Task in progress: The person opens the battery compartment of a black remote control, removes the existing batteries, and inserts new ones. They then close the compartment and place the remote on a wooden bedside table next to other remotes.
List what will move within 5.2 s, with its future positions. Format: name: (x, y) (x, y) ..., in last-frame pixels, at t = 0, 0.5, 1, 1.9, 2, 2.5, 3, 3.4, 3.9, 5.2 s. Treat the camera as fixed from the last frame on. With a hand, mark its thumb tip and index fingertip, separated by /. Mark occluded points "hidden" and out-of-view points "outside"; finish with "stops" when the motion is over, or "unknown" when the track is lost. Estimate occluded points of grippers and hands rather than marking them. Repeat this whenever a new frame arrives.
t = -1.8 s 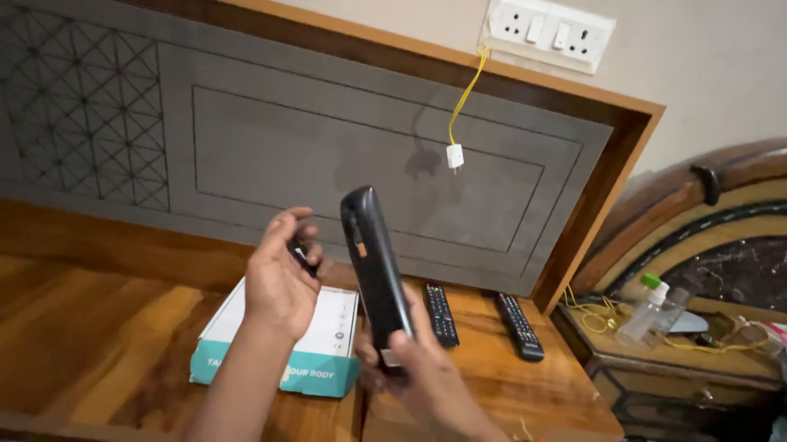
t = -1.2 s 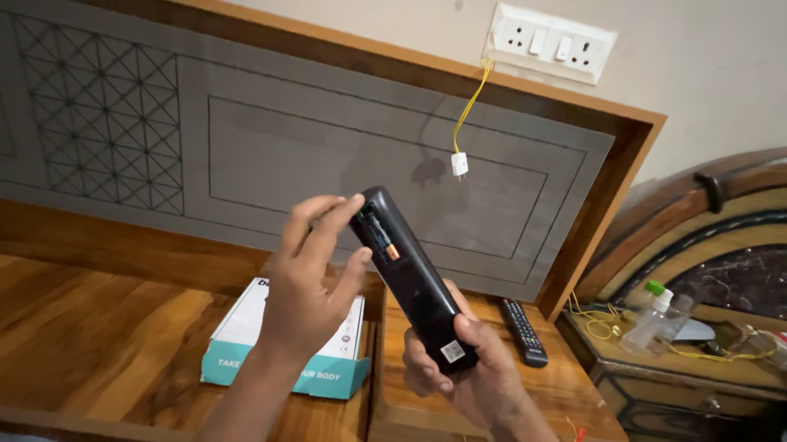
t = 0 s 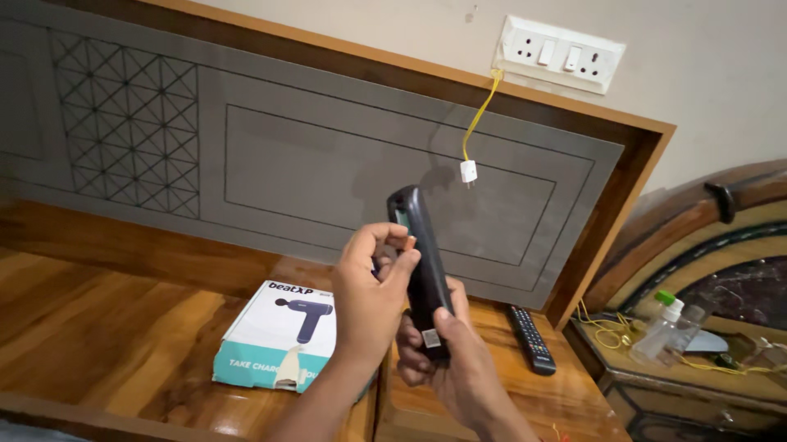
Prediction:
black remote with QR sticker: (422, 273) (432, 266) (407, 279) (433, 341) (433, 334) (420, 324) (413, 326) (407, 335) (404, 346) (407, 346)
black and copper battery: (406, 248) (364, 240) (371, 250) (438, 274) (442, 271) (432, 274) (425, 280) hidden hidden hidden
black battery cover: (374, 268) (352, 280) (349, 281) (370, 275) (373, 274) (383, 271) (385, 275) (385, 282) (380, 280) (387, 285)
left hand: (413, 251)/(403, 234) (356, 227)/(368, 228) (361, 234)/(379, 241) (427, 265)/(448, 261) (430, 272)/(450, 258) (417, 263)/(419, 243) (420, 271)/(422, 261) (423, 280)/(427, 269) (413, 275)/(418, 270) (421, 284)/(427, 276)
right hand: (439, 307)/(422, 282) (472, 302)/(429, 279) (446, 308)/(411, 297) (441, 273)/(441, 250) (451, 270)/(451, 250) (435, 280)/(441, 261) (425, 284)/(436, 274) (426, 293)/(450, 270) (423, 290)/(436, 263) (427, 300)/(433, 285)

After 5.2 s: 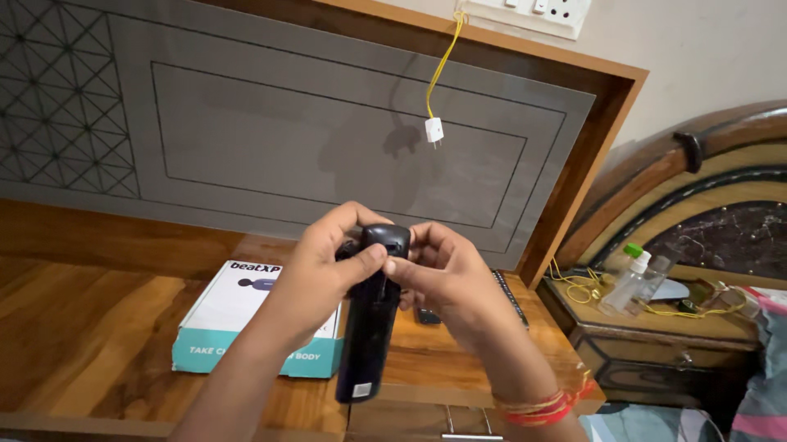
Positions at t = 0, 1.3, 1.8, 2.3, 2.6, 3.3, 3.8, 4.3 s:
black remote with QR sticker: (371, 313) (388, 274) (383, 269) (366, 286) (364, 310) (362, 305) (363, 309) (371, 305)
black and copper battery: hidden (396, 225) (386, 218) (374, 224) (378, 253) (391, 252) hidden hidden
black battery cover: (346, 250) (367, 236) (398, 269) (397, 255) (411, 263) (419, 256) (395, 257) (391, 258)
left hand: (383, 248)/(390, 239) (371, 230)/(364, 215) (390, 245)/(392, 252) (388, 246)/(391, 253) (386, 298)/(374, 227) (380, 296)/(381, 226) (385, 294)/(382, 225) (384, 300)/(380, 235)
right hand: (391, 265)/(398, 248) (391, 265)/(384, 251) (385, 268)/(388, 234) (392, 256)/(390, 237) (417, 251)/(419, 234) (418, 244)/(424, 227) (403, 248)/(412, 233) (401, 251)/(419, 242)

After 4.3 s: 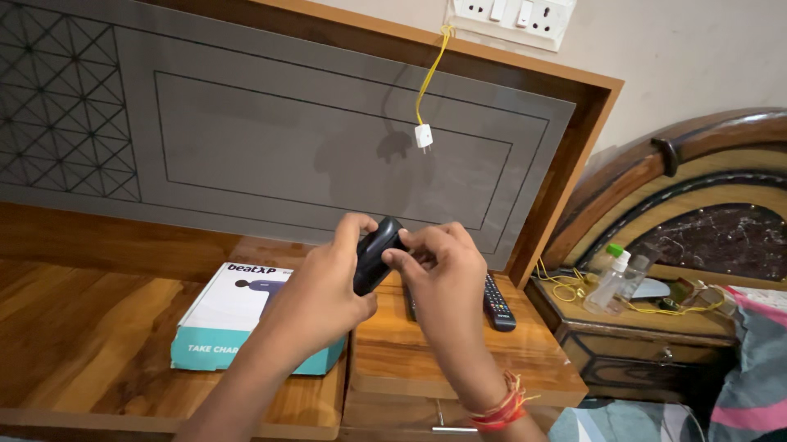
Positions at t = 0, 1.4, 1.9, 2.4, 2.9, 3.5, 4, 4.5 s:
black remote with QR sticker: (349, 287) (470, 304) (483, 284) (499, 289) (518, 294) stops
short black remote: (409, 302) (409, 283) (448, 285) (468, 289) (495, 291) stops
left hand: (371, 298)/(367, 236) (425, 311)/(417, 282) (434, 331)/(445, 298) (416, 326)/(424, 286) (420, 329)/(425, 292) (367, 318)/(375, 270) (375, 314)/(380, 274) (433, 333)/(437, 322)
right hand: (388, 251)/(405, 243) (462, 328)/(463, 317) (460, 331)/(461, 312) (437, 323)/(445, 293) (430, 329)/(441, 293) (374, 303)/(384, 262) (393, 313)/(404, 275) outside/(534, 394)

